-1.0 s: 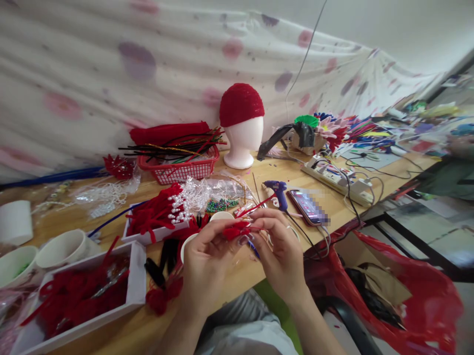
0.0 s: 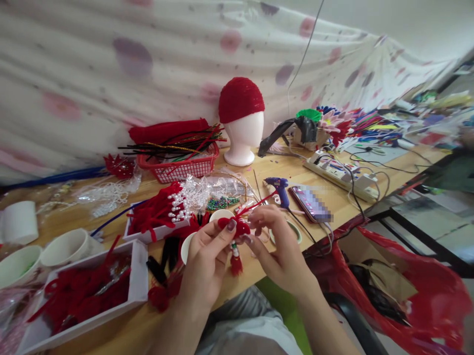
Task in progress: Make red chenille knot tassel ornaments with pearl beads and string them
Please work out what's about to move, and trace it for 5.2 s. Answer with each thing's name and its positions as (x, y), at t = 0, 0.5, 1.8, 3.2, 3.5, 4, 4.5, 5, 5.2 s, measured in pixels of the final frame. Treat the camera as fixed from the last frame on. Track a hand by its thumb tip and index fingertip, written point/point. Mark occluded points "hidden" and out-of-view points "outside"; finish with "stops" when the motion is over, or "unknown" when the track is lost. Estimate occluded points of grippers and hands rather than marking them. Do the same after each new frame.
red chenille knot ornament with beads and tassels: (235, 235) (244, 241) (245, 233) (240, 239) (242, 240) (249, 236) (260, 214) (252, 192) (250, 197)
left hand: (244, 224)/(237, 225) (250, 231)/(241, 233) (247, 235)/(250, 221) (231, 227)/(230, 231) (231, 234)/(234, 239) (231, 224)/(241, 230) (276, 235)/(273, 219) (262, 190)/(256, 188) (262, 190)/(255, 189)
right hand: (246, 234)/(246, 226) (258, 228)/(257, 237) (256, 232)/(249, 226) (250, 235)/(242, 247) (239, 246)/(239, 239) (249, 232)/(251, 236) (255, 195)/(263, 206) (244, 176)/(257, 184) (246, 174)/(256, 188)

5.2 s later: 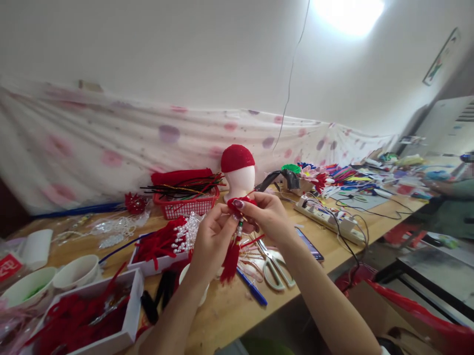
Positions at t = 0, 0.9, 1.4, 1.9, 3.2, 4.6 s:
red chenille knot ornament with beads and tassels: (237, 217) (242, 223) (237, 229) (233, 215) (238, 193) (232, 209)
left hand: (244, 211)/(241, 213) (248, 224)/(242, 225) (236, 238)/(241, 228) (245, 215)/(242, 206) (252, 221)/(251, 209) (231, 207)/(238, 214)
right hand: (234, 201)/(242, 213) (234, 210)/(244, 218) (234, 215)/(237, 222) (224, 199)/(239, 208) (233, 170)/(241, 186) (227, 191)/(227, 204)

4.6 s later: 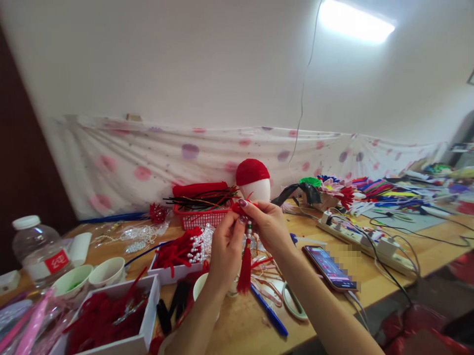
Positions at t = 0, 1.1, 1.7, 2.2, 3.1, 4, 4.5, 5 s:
red chenille knot ornament with beads and tassels: (244, 219) (247, 224) (245, 231) (250, 233) (253, 240) (262, 270) (259, 265) (265, 271)
white-handled scissors: (289, 293) (289, 293) (289, 293) (289, 293) (289, 293) (290, 284) (336, 308) (316, 307)
left hand: (244, 217)/(250, 224) (244, 221)/(252, 222) (255, 243)/(254, 234) (257, 240)/(255, 239) (264, 244)/(260, 241) (268, 268)/(262, 258) (257, 266)/(258, 260) (263, 273)/(266, 262)
right hand: (239, 201)/(240, 214) (248, 205)/(246, 218) (243, 214)/(249, 227) (249, 218)/(249, 232) (252, 231)/(254, 241) (297, 295)/(300, 298) (331, 335)/(340, 327) (308, 321)/(320, 315)

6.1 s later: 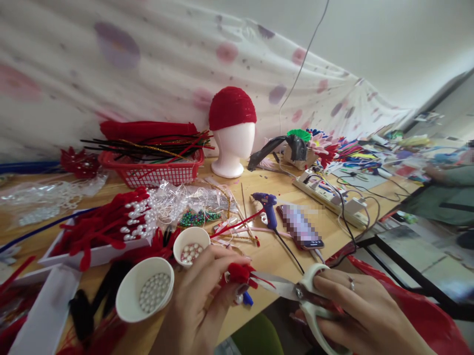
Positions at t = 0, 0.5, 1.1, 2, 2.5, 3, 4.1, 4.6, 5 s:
red chenille knot ornament with beads and tassels: (241, 277) (240, 280) (241, 287) (243, 302) (238, 289) (226, 267) (221, 279) (215, 273) (216, 276)
white-handled scissors: (301, 293) (304, 293) (309, 300) (307, 311) (315, 297) (267, 246) (261, 246) (277, 248) (284, 305)
left hand: (237, 280)/(256, 267) (242, 282)/(261, 271) (242, 286)/(255, 266) (236, 292)/(247, 274) (234, 279)/(245, 266) (221, 260)/(223, 248) (215, 278)/(218, 262) (208, 269)/(204, 255) (201, 278)/(211, 259)
right hand: (314, 296)/(313, 300) (322, 301)/(318, 294) (325, 311)/(321, 298) (325, 323)/(318, 305) (324, 301)/(324, 299) (264, 254)/(272, 256) (278, 257)/(276, 259) (280, 262)/(281, 267) (289, 350)/(290, 311)

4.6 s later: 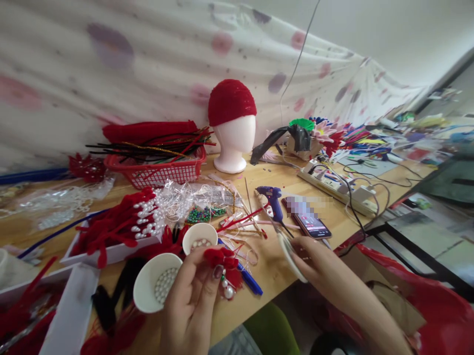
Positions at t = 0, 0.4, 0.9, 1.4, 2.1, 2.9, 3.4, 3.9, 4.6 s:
red chenille knot ornament with beads and tassels: (224, 265) (224, 268) (228, 271) (233, 271) (237, 271) (221, 261) (214, 267) (209, 259) (225, 258)
white-handled scissors: (283, 240) (292, 293) (289, 294) (293, 291) (299, 286) (264, 246) (296, 246) stops
left hand: (216, 262)/(211, 249) (210, 271)/(219, 252) (220, 270)/(226, 256) (226, 272)/(237, 257) (234, 271)/(246, 258) (219, 258)/(228, 253) (211, 261)/(220, 248) (209, 246)/(211, 239) (222, 249)/(221, 238)
right hand: (286, 253)/(288, 257) (298, 335)/(299, 298) (293, 315)/(302, 309) (302, 304)/(306, 300) (314, 294)/(309, 288) (268, 245)/(264, 242) (225, 262)/(220, 237) (260, 239)/(253, 233) (266, 244)/(256, 250)

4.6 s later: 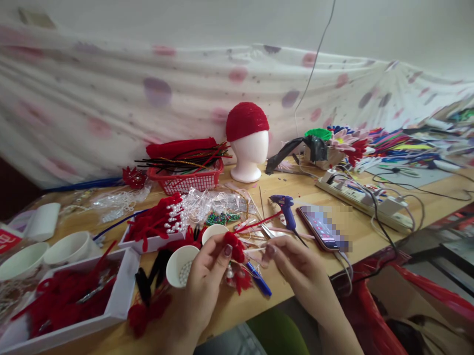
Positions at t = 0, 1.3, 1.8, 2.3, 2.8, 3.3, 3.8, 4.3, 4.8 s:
red chenille knot ornament with beads and tassels: (236, 253) (245, 258) (246, 255) (253, 265) (252, 255) (254, 246) (251, 213) (239, 154) (251, 154)
left hand: (233, 243)/(233, 238) (254, 259)/(243, 252) (252, 251)/(246, 244) (260, 257)/(256, 255) (256, 247)/(247, 241) (259, 235)/(249, 234) (262, 200)/(239, 201) (245, 123)/(240, 115) (264, 129)/(250, 113)

